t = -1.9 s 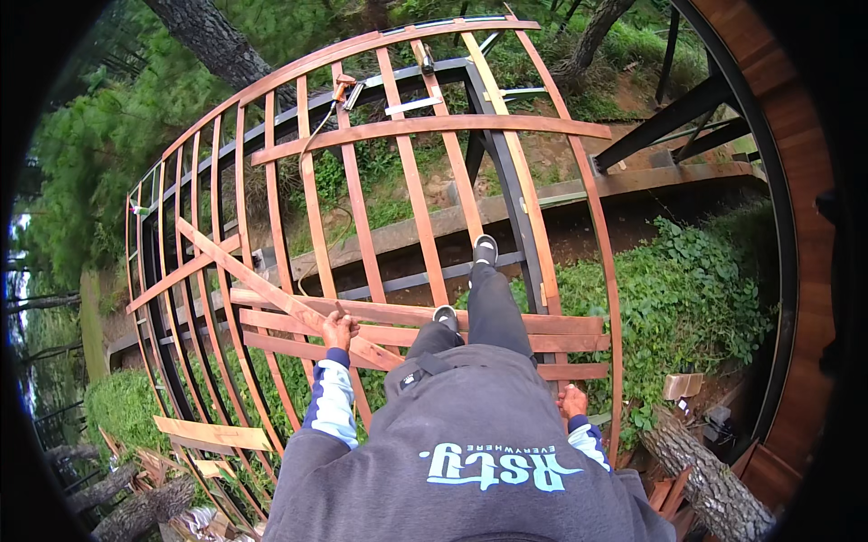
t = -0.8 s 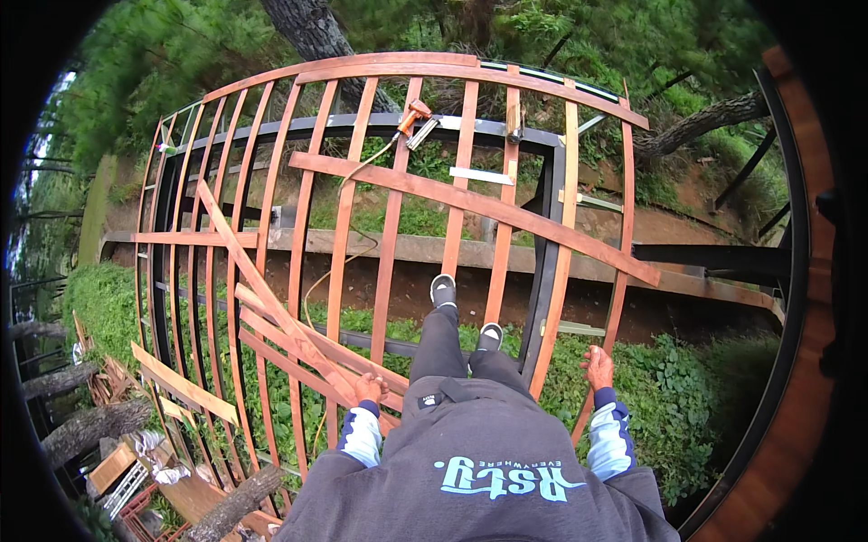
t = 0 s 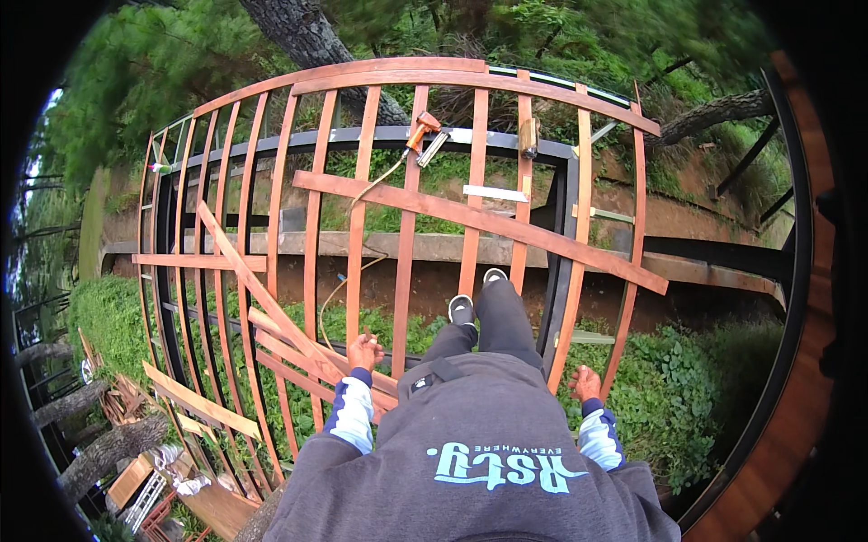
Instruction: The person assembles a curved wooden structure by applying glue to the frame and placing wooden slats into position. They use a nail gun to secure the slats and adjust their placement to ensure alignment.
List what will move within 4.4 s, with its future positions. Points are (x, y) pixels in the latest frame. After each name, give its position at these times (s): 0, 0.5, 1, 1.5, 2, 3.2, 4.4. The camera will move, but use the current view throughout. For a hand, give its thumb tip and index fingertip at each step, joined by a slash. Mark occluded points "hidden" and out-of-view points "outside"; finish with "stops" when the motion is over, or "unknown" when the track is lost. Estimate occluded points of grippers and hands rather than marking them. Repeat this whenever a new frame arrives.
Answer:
small thin wooden spacer stick: hidden hidden hidden (445, 151) (464, 108) (488, 73) (480, 74)
left hand: (373, 338)/(374, 337) (366, 265)/(365, 259) (461, 189)/(464, 188) (437, 160)/(439, 162) (458, 112)/(459, 114) (451, 96)/(450, 72) (457, 98)/(459, 73)
right hand: (580, 366)/(576, 369) (570, 267)/(563, 274) (462, 177)/(462, 170) (453, 149)/(450, 149) (473, 106)/(469, 107) (494, 77)/(493, 73) (486, 79)/(484, 75)

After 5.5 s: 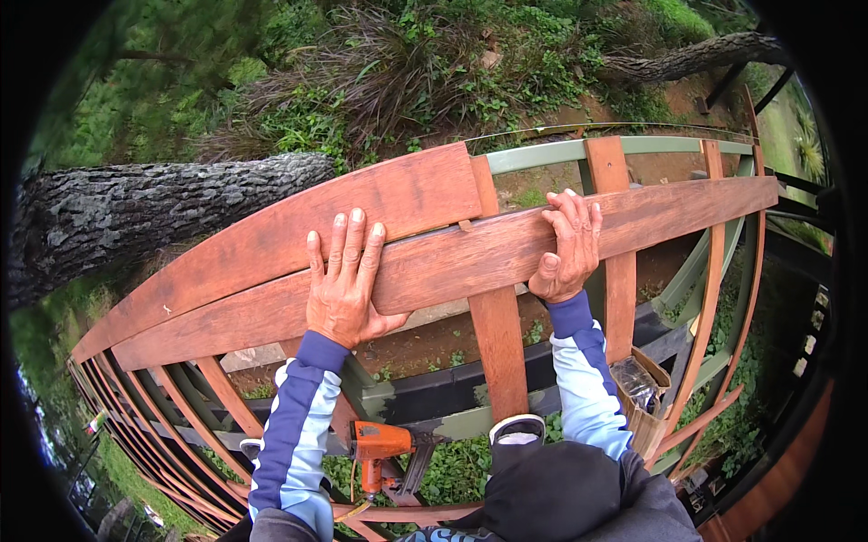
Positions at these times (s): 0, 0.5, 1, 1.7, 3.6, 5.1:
long reddish wooden plank: (458, 263) (467, 257) (446, 258) (419, 272) (409, 278) (447, 244)
left hand: (404, 305)/(376, 225) (403, 304)/(375, 225) (400, 317)/(383, 229) (408, 312)/(387, 225) (416, 307)/(392, 221) (434, 273)/(428, 208)
right hand: (549, 247)/(546, 209) (554, 249)/(546, 213) (551, 234)/(549, 209) (478, 227)/(473, 215) (481, 217)/(471, 208) (511, 178)/(499, 173)

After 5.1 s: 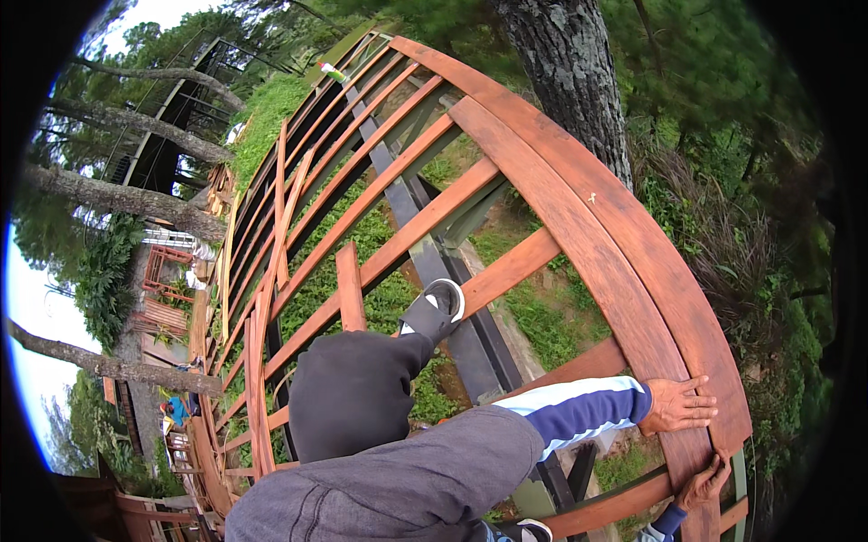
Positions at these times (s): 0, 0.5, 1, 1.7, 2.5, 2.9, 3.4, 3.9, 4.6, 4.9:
long reddish wooden plank: (682, 440) (678, 443) (680, 446) (681, 448) (685, 457) (680, 455) (687, 461) (685, 458) (677, 446) (680, 448)
small thin wooden spacer stick: hidden (744, 484) (711, 459) (709, 457) (709, 462) (707, 463) (720, 463) stops
left hand: (651, 435)/(707, 421) (643, 421)/(700, 418) (646, 409)/(699, 414) (644, 417)/(710, 404) (645, 408)/(705, 401) (639, 410)/(700, 401) (640, 410)/(703, 400) (646, 409)/(704, 401) (641, 426)/(708, 409) (643, 418)/(707, 406)
right hand: (717, 461)/(721, 452) (745, 483)/(745, 475) (710, 477)/(717, 462) (709, 473)/(713, 466) (704, 484)/(717, 475) (699, 468)/(708, 463) (702, 493)/(712, 489) (696, 499)/(702, 487) (700, 495)/(712, 483) (699, 493)/(709, 482)

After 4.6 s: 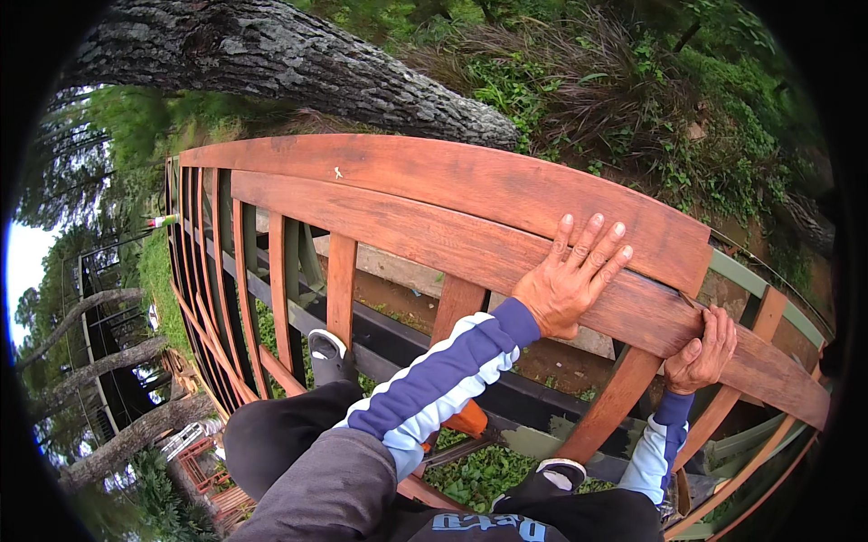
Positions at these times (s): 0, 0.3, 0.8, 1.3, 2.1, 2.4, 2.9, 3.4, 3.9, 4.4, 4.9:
long reddish wooden plank: (627, 308) (631, 308) (635, 309) (642, 311) (594, 283) (547, 271) (559, 273) (557, 273) (603, 272) (606, 267) (627, 283)
left hand: (572, 313)/(628, 247) (565, 306)/(623, 245) (558, 301)/(619, 242) (557, 294)/(616, 238) (606, 317)/(643, 243) unknown
right hand: (701, 337)/(710, 308) (699, 334)/(706, 310) (694, 333)/(705, 308) (691, 329)/(706, 306) (616, 328)/(621, 281) (527, 279)/(505, 216) (503, 267)/(475, 216) (491, 265)/(463, 216) (619, 305)/(607, 264) (697, 359)/(729, 314) (698, 355)/(727, 306)

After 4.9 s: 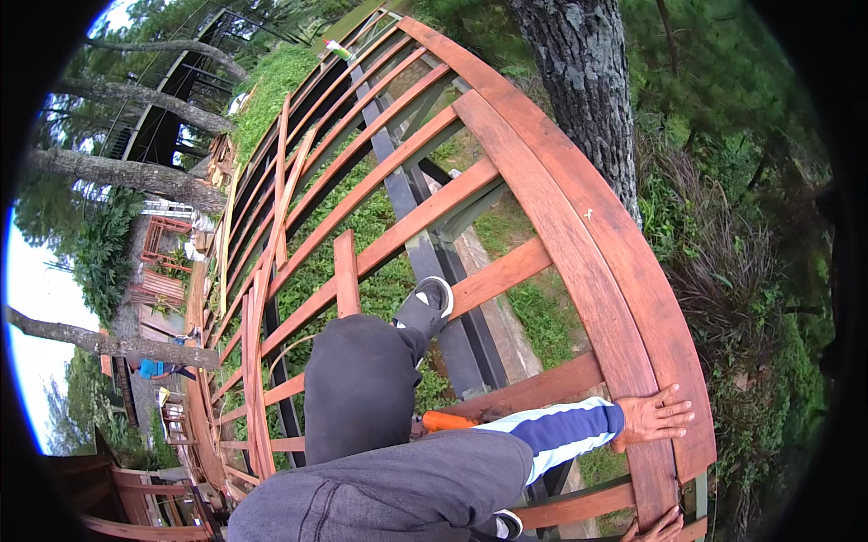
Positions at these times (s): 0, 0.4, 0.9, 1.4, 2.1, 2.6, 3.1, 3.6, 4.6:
long reddish wooden plank: (648, 444) (647, 457) (652, 466) (651, 463) (652, 460) (652, 458) (652, 464) (650, 451) (650, 430)
small thin wooden spacer stick: (679, 482) (679, 482) (679, 482) (679, 469) (679, 473) (678, 467) (680, 477) (697, 425) (694, 431)
right hand: (638, 519)/(680, 506) (639, 521)/(681, 504) (662, 485)/(687, 483) (675, 461)/(680, 462) (673, 482)/(689, 484) (679, 468)/(683, 468) (683, 473)/(686, 473) (695, 428)/(702, 421) (657, 520)/(659, 508)

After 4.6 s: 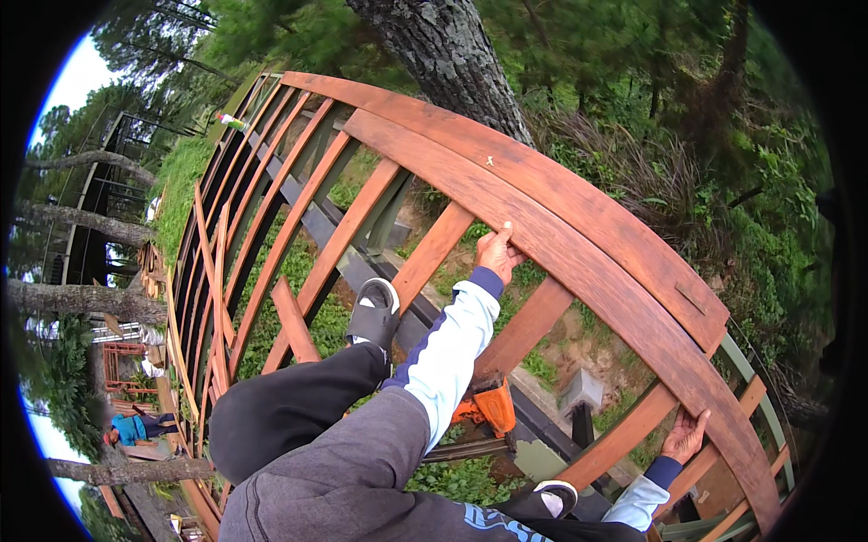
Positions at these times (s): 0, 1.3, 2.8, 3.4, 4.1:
long reddish wooden plank: (648, 332) (621, 365) (595, 346) (593, 349) (606, 374)
left hand: (507, 220)/(511, 227) (472, 242)/(478, 247) (473, 251)/(479, 254) (471, 254)/(476, 256) (453, 248)/(457, 252)
right hand: (709, 413)/(703, 404) (675, 436)/(673, 432) (672, 444)/(665, 434) (671, 445)/(665, 435) (660, 444)/(658, 440)

